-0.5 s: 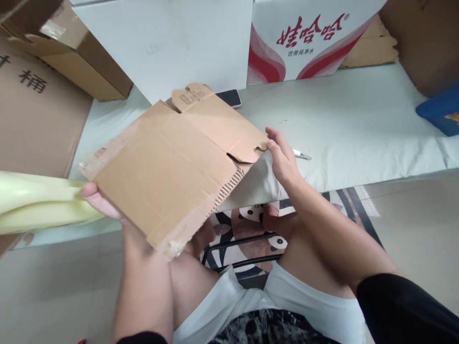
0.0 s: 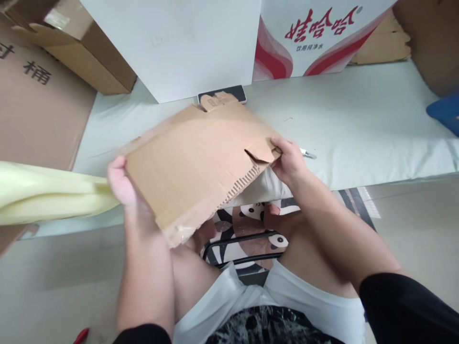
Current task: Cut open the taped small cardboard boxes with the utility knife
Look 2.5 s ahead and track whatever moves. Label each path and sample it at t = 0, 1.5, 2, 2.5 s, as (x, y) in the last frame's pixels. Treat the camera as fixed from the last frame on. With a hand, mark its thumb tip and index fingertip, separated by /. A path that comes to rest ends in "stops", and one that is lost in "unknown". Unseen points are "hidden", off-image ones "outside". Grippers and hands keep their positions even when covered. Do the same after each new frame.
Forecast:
flattened brown cardboard box: (197, 164) (221, 146) outside outside
right hand: (269, 135)/(268, 139) (267, 161)/(266, 156) (449, 144)/outside (409, 16)/(423, 16)

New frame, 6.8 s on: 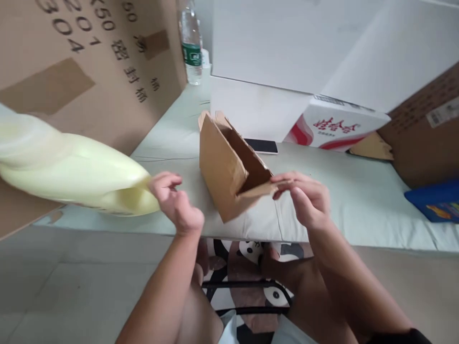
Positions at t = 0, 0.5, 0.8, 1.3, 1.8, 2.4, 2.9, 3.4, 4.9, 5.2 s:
small taped brown cardboard box: (231, 167) (316, 197) (306, 189) (301, 179) (296, 188) (296, 189) (294, 189) (295, 171) (310, 177) (310, 176)
left hand: (183, 189)/(182, 183) (241, 153)/(233, 167) (230, 172)/(228, 187) (238, 184)/(233, 184) (241, 179)/(246, 170) (242, 182)/(243, 169) (239, 180)/(246, 172) unknown
right hand: (288, 186)/(272, 201) (345, 220)/(337, 242) (320, 210)/(318, 212) (304, 206)/(324, 186) (312, 213)/(301, 195) (306, 213)/(309, 188) (314, 207)/(303, 188) (302, 210)/(280, 191) (301, 214)/(286, 194) (301, 214)/(285, 195)

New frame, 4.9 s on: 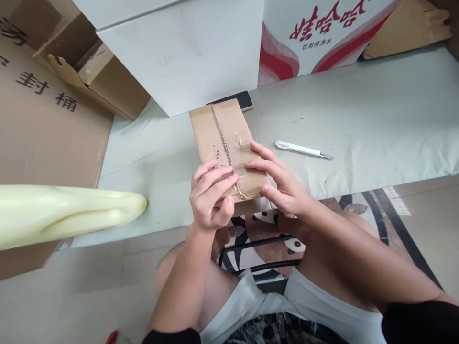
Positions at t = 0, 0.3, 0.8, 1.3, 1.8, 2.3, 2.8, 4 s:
small taped brown cardboard box: (227, 150) (226, 149) (228, 149) (229, 151) (234, 149) (236, 148) (232, 148) (230, 148)
white utility knife: (303, 150) (303, 150) (303, 150) (303, 150) (275, 149) hidden hidden (219, 239)
left hand: (229, 193)/(240, 179) (229, 192)/(239, 179) (231, 193)/(240, 186) (229, 192)/(238, 187) (251, 201)/(245, 187) (257, 196)/(248, 186) (256, 196)/(248, 186) (251, 198)/(248, 183)
right hand: (258, 191)/(243, 169) (259, 191)/(243, 169) (260, 191)/(244, 169) (288, 156)/(287, 137) (282, 152)/(274, 147) (347, 117)/(313, 111) (263, 187)/(268, 183) (257, 185)/(252, 192)

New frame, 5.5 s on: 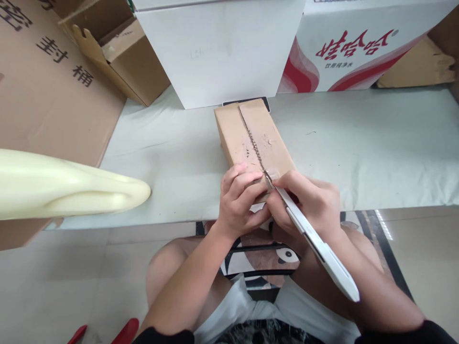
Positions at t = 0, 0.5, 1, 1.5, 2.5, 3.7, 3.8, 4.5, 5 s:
white utility knife: (316, 241) (327, 250) (295, 239) (295, 240) (306, 248) (334, 254) (336, 256) (352, 263) (382, 243)
right hand: (280, 191)/(282, 201) (283, 194)/(285, 203) (276, 189)/(273, 197) (274, 189)/(273, 200) (279, 193)/(279, 207) (287, 196)/(293, 210) (287, 197)/(293, 211) (291, 201)/(298, 215) (312, 206)/(318, 216)

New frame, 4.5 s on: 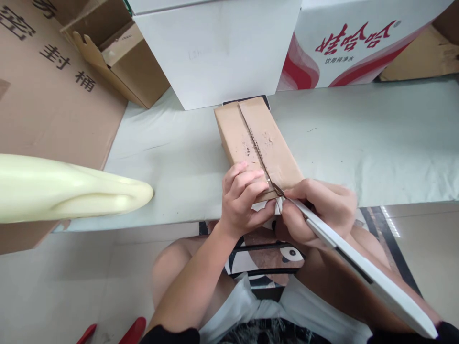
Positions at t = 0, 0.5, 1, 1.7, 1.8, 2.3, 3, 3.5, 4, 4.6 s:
small taped brown cardboard box: (256, 146) (258, 147) (258, 147) (259, 147) (258, 147) (257, 146) (257, 145) (259, 147) (240, 139) (215, 138)
white utility knife: (355, 260) (385, 239) (371, 202) (360, 197) (354, 195) (330, 199) (320, 206) (340, 183) (303, 166) (294, 170)
left hand: (275, 197)/(268, 188) (274, 196)/(267, 187) (274, 196)/(272, 183) (271, 195)/(274, 184) (271, 195)/(275, 183) (270, 194)/(277, 182) (273, 195)/(276, 181) (269, 195)/(274, 180) (242, 184)/(243, 174) (219, 180)/(195, 150)
right hand: (292, 199)/(299, 213) (313, 203)/(319, 213) (320, 172)/(322, 174) (314, 170)/(318, 169) (311, 168)/(314, 166) (301, 169)/(300, 168) (291, 191)/(287, 173) (312, 158)/(319, 147) (308, 166)/(307, 148) (293, 163)/(295, 149)

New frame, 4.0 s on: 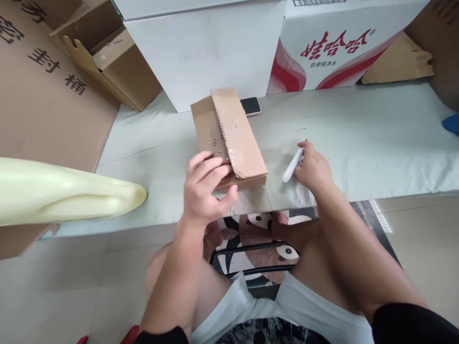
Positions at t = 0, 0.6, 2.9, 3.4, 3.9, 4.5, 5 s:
small taped brown cardboard box: (229, 139) (205, 139) hidden hidden (252, 186) (256, 139) (331, 96)
left hand: (232, 182)/(233, 173) (210, 179)/(187, 150) unknown
right hand: (298, 164)/(297, 147) (284, 162)/(285, 149) unknown

